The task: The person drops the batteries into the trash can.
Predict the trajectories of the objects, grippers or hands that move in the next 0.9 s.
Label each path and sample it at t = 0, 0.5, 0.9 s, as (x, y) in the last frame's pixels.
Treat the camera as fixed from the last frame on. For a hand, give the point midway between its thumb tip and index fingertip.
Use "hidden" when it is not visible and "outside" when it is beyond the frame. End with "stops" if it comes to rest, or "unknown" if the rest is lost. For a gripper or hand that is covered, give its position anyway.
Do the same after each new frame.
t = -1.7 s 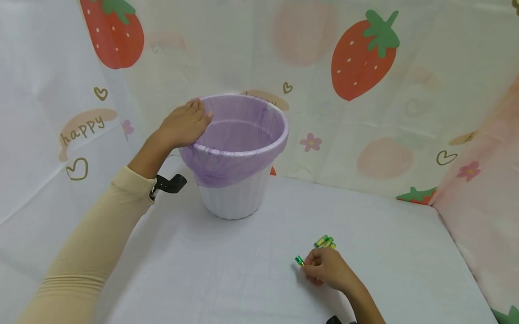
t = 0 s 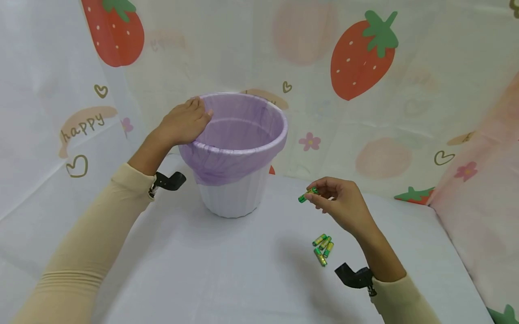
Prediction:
green and yellow battery: (307, 195) (304, 163) (293, 139)
right hand: (300, 193) (296, 162) (286, 140)

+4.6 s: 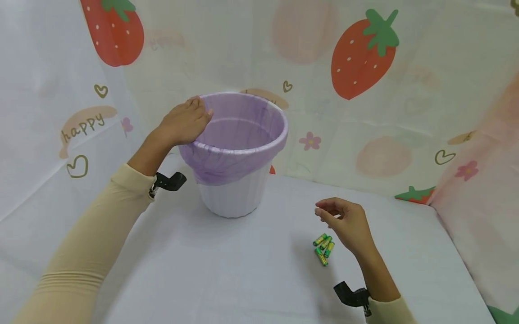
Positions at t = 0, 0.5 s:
right hand: (308, 206) (314, 222)

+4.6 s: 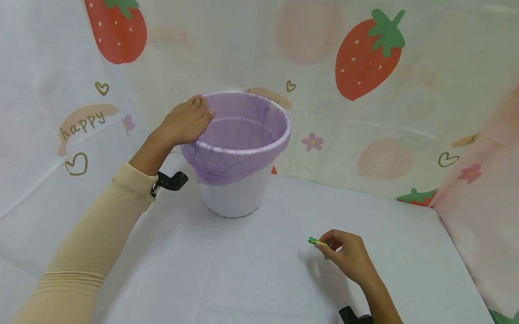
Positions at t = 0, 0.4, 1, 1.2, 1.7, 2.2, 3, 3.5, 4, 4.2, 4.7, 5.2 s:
green and yellow battery: (318, 243) (315, 228) (310, 205) (308, 196) (304, 177) (298, 153) (269, 126) (262, 127) (251, 143) hidden hidden hidden
right hand: (311, 240) (308, 226) (305, 205) (303, 196) (299, 178) (294, 155) (265, 132) (258, 128) (256, 124) (257, 124) (263, 125) (278, 138)

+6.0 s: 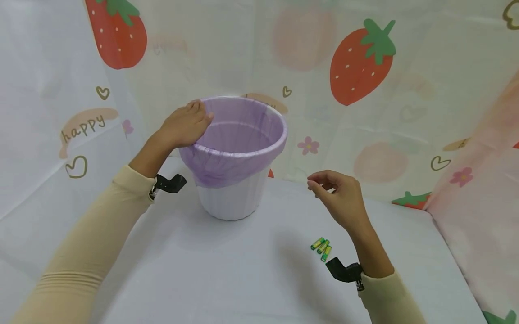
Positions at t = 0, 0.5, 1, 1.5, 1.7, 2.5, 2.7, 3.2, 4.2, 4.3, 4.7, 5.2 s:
green and yellow battery: (326, 254) (326, 254) (326, 254) (326, 254) (326, 254) (326, 254) (326, 254) (326, 254) (330, 261) (330, 260) (333, 262) (330, 258)
right hand: (302, 181) (309, 209) (314, 224) (318, 234) (319, 236) (321, 242) (319, 243) (319, 247) (323, 256) stops

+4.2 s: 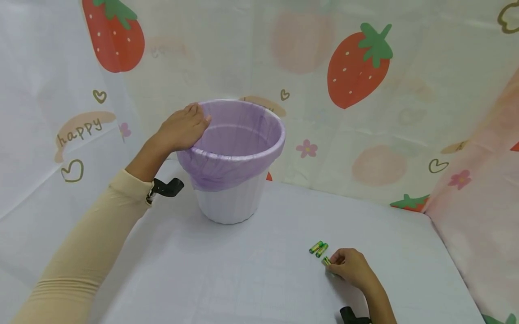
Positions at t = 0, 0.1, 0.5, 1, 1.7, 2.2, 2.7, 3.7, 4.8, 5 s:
green and yellow battery: (328, 265) (329, 264) (331, 266) (329, 262) (321, 251) (318, 241) (316, 219) (299, 158) (267, 127) (261, 130)
right hand: (322, 259) (322, 259) (322, 260) (320, 257) (315, 247) (311, 235) (309, 215) (293, 158) (263, 129) (258, 131)

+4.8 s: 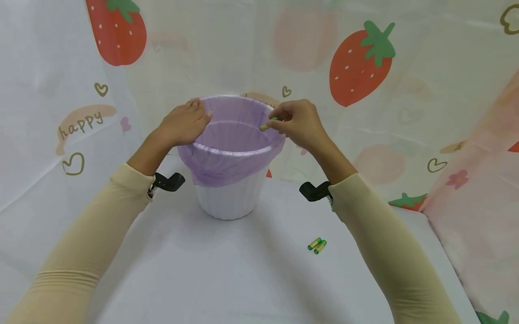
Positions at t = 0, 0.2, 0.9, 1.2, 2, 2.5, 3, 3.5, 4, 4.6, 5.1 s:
right hand: (264, 126) (260, 127) (251, 128) (254, 127) (275, 145) (286, 171) (293, 199) (295, 220) (305, 227) (315, 235) (314, 238)

